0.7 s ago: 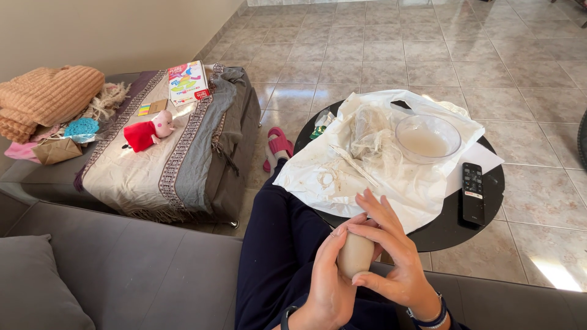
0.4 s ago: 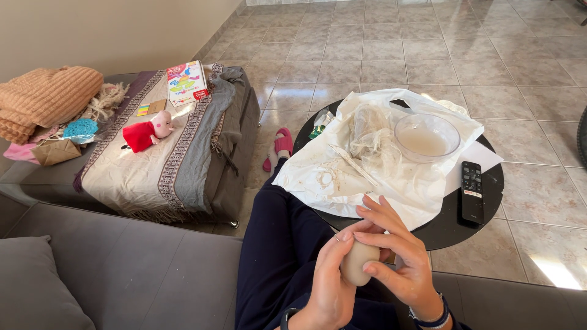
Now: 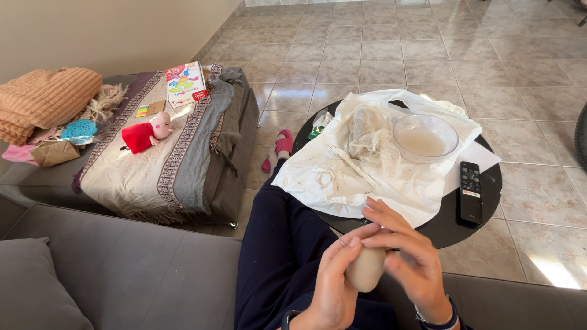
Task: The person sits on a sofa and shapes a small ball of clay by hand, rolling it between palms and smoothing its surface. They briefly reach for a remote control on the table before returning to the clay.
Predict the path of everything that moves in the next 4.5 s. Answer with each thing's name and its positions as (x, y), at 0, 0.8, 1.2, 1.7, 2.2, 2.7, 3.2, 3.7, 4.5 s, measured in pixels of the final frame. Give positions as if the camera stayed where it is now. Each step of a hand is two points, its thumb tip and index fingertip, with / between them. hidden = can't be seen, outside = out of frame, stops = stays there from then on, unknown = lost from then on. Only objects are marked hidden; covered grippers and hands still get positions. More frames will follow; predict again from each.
left hand: (356, 242)/(377, 228) (360, 245)/(380, 236) (342, 237)/(369, 224) (352, 240)/(373, 228) (359, 246)/(378, 231) stops
right hand: (384, 261)/(366, 241) (386, 262)/(371, 249) (352, 289)/(354, 232) (371, 258)/(363, 239) (371, 279)/(365, 230) (378, 257)/(366, 242) (369, 296)/(359, 232) (366, 267)/(361, 240) (376, 257)/(363, 241)

